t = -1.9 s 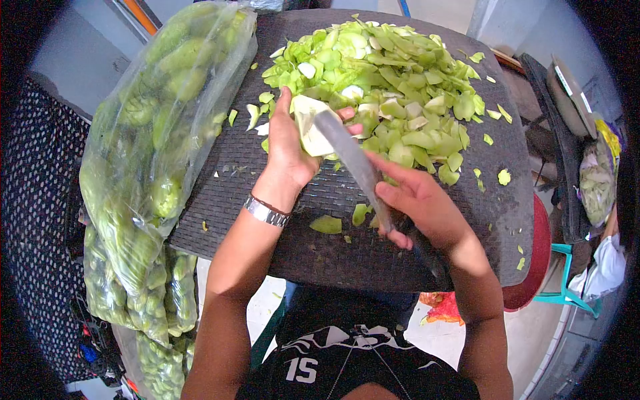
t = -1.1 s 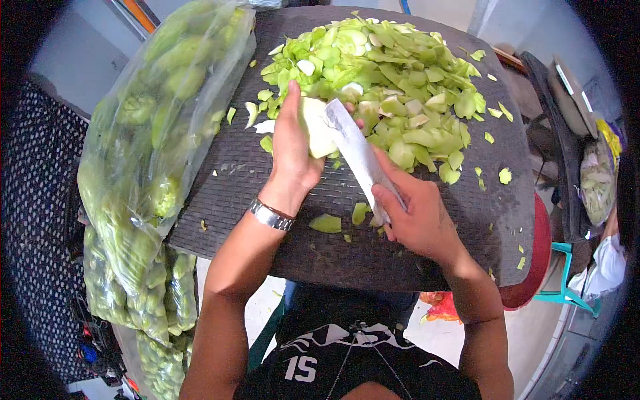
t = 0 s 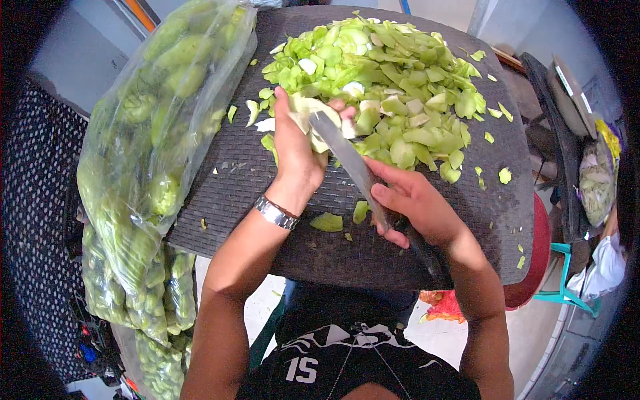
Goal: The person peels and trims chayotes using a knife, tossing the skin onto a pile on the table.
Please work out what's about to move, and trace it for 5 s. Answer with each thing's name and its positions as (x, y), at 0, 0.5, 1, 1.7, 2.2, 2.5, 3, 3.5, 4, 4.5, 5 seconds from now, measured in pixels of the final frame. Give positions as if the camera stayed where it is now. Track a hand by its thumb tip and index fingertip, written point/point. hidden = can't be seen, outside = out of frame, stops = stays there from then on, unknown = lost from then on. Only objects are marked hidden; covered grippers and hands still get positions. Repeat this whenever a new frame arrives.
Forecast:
large kitchen knife: (366, 182) (356, 171) (350, 180) (347, 178) (345, 182) (348, 170) (397, 152) (372, 171) (367, 171) (369, 170) (376, 174)
peeled chayote half: (313, 121) (311, 114) (290, 116) (290, 119) (288, 120) (307, 126) (314, 124) (308, 123) (309, 124) (312, 126) (321, 130)
left hand: (277, 90)/(322, 92) (278, 88)/(316, 92) (252, 91)/(286, 93) (251, 90)/(289, 94) (247, 94)/(285, 97) (261, 93)/(305, 96) (294, 87)/(319, 96) (279, 84)/(308, 95) (280, 86)/(309, 99) (286, 86)/(318, 100) (298, 87)/(329, 105)
right hand: (375, 189)/(358, 165) (370, 196)/(359, 159) (362, 204)/(353, 167) (364, 204)/(353, 168) (357, 208)/(350, 170) (362, 199)/(358, 159) (404, 162)/(383, 160) (384, 187)/(378, 168) (384, 190)/(379, 163) (384, 188)/(380, 156) (392, 195)/(387, 160)

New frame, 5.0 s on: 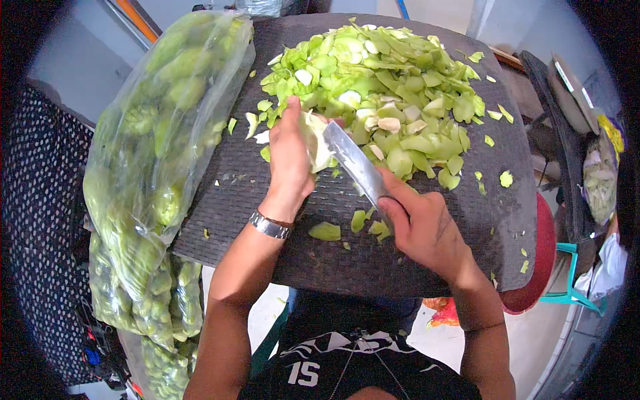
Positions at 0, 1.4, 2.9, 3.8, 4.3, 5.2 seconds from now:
large kitchen knife: (370, 184) (363, 189) (357, 199) (413, 165) (404, 167) (422, 162)
peeled chayote half: (316, 141) (304, 136) (304, 130) (334, 136) (340, 137) (320, 120)
left hand: (291, 100)/(323, 116) (267, 102)/(310, 109) (265, 104)/(315, 108) (331, 119)/(345, 117) (346, 130)/(343, 113) (330, 132)/(309, 102)
right hand: (386, 204)/(381, 169) (377, 199)/(370, 167) (361, 206)/(346, 189) (417, 149)/(399, 146) (401, 165)/(393, 156) (421, 150)/(411, 146)

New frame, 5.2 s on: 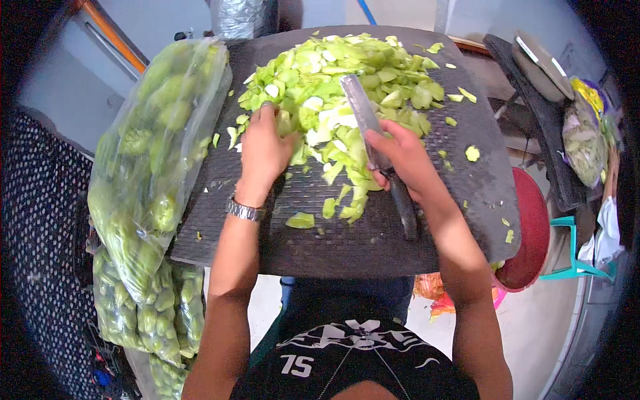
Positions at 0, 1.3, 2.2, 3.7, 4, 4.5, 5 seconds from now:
large kitchen knife: (374, 145) (375, 149) (369, 149) (375, 137) (382, 127) (380, 106) (332, 159)
whole green chayote: hidden hidden hidden (321, 128) (308, 145) (323, 136) (330, 137)
left hand: (296, 133)/(275, 110) (160, 164)/(149, 166) (173, 146)/(162, 148) (299, 122)/(294, 114) (292, 115)/(318, 117) (342, 164)/(332, 125) (337, 171)/(329, 127)
right hand: (369, 134)/(364, 133) (366, 133)/(365, 137) (362, 137)/(358, 138) (363, 134)/(362, 131) (370, 130)/(372, 118) (366, 122)/(372, 93) (322, 188)/(342, 109)

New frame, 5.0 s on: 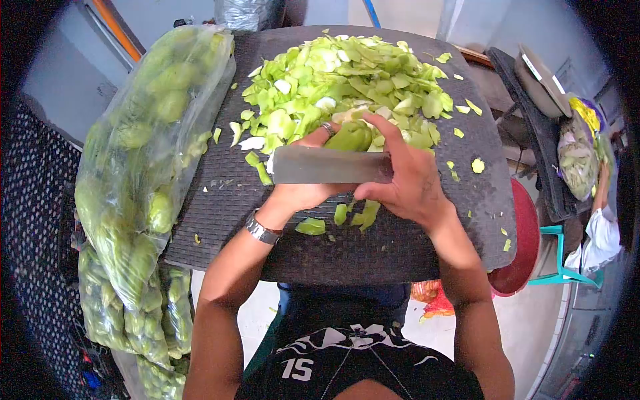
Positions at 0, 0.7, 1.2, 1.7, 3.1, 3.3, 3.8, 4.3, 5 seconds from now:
large kitchen knife: (360, 167) (377, 126) (389, 136) (423, 123) (360, 153) (362, 145) (370, 144) (358, 184) (386, 124)
whole green chayote: (349, 142) (341, 140) (319, 143) (357, 144) (352, 162) (353, 160) (339, 156) (350, 162) (328, 143)
left hand: (355, 178)/(349, 132) (359, 162)/(348, 133) (279, 110)/(330, 109) (342, 160)/(345, 135) (358, 192)/(354, 151) (356, 186)/(347, 138) (356, 175)/(342, 139) (367, 193)/(346, 146) (312, 120)/(332, 123)
right hand: (350, 198)/(372, 115) (386, 130)/(390, 129) (375, 155)/(371, 159) (391, 135)/(386, 140) (361, 172)/(383, 135) (372, 159)/(382, 137) (379, 158)/(389, 133) (358, 200)/(371, 143) (392, 136)/(404, 133)

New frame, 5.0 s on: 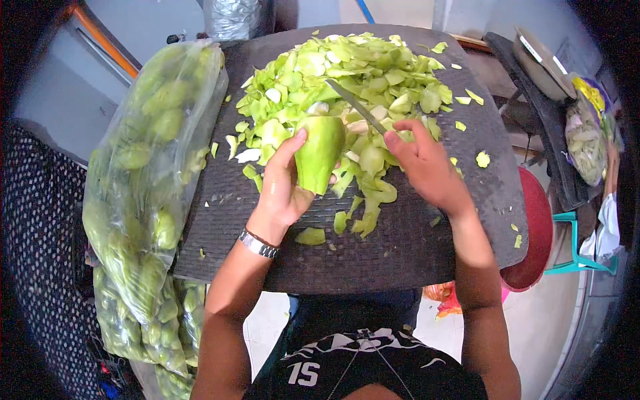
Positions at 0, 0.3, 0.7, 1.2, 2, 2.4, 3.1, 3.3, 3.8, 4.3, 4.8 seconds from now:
large kitchen knife: (378, 126) (363, 157) (339, 196) (335, 193) (370, 132) (343, 182) (376, 137) (374, 134) (357, 161) (362, 141) (357, 161)
whole green chayote: (319, 152) (314, 165) (332, 174) (334, 178) (344, 186) (330, 176) (315, 164) (320, 161) (348, 196) (328, 181) (320, 165)
left hand: (299, 130)/(322, 129) (290, 129)/(325, 130) (307, 139)/(340, 134) (303, 136)/(358, 143) (317, 144)/(359, 161) (308, 135)/(350, 151) (287, 127)/(331, 141) (279, 128)/(312, 128) (340, 160)/(341, 154) (313, 146)/(339, 150) (297, 138)/(325, 135)
right hand: (384, 139)/(400, 133) (356, 177)/(378, 132) (338, 223)/(359, 131) (336, 218)/(357, 139) (372, 151)/(388, 131) (347, 198)/(360, 138) (398, 140)/(396, 142) (392, 140)/(388, 152) (363, 157)/(358, 174) (377, 148)/(381, 156) (351, 190)/(375, 135)

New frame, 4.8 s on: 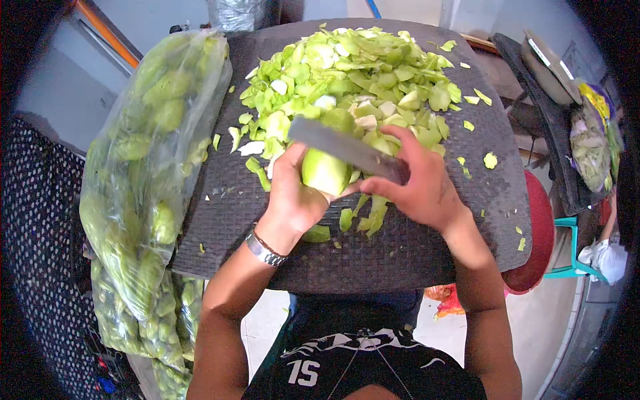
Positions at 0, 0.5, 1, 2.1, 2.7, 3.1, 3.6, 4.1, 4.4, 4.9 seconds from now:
large kitchen knife: (368, 158) (351, 185) (376, 159) (337, 197) (386, 130) (343, 189) (346, 181) (343, 184) (348, 181) (370, 135)
whole green chayote: (328, 160) (348, 160) (347, 179) (334, 163) (342, 163) (341, 159) (340, 159) (342, 158) (344, 159) (329, 159)
left hand: (305, 132)/(334, 130) (327, 139)/(356, 139) (327, 150)/(352, 152) (313, 139)/(346, 135) (322, 138)/(353, 142) (316, 139)/(348, 136) (317, 139)/(346, 138) (318, 141)/(348, 139) (319, 141)/(348, 138) (304, 128)/(336, 126)
right hand: (361, 188)/(386, 131) (349, 208)/(379, 125) (374, 179)/(395, 109) (338, 222)/(368, 187) (387, 150)/(415, 155) (347, 208)/(380, 184) (348, 202)/(379, 186) (348, 206)/(381, 187) (352, 202)/(386, 184) (382, 149)/(405, 170)

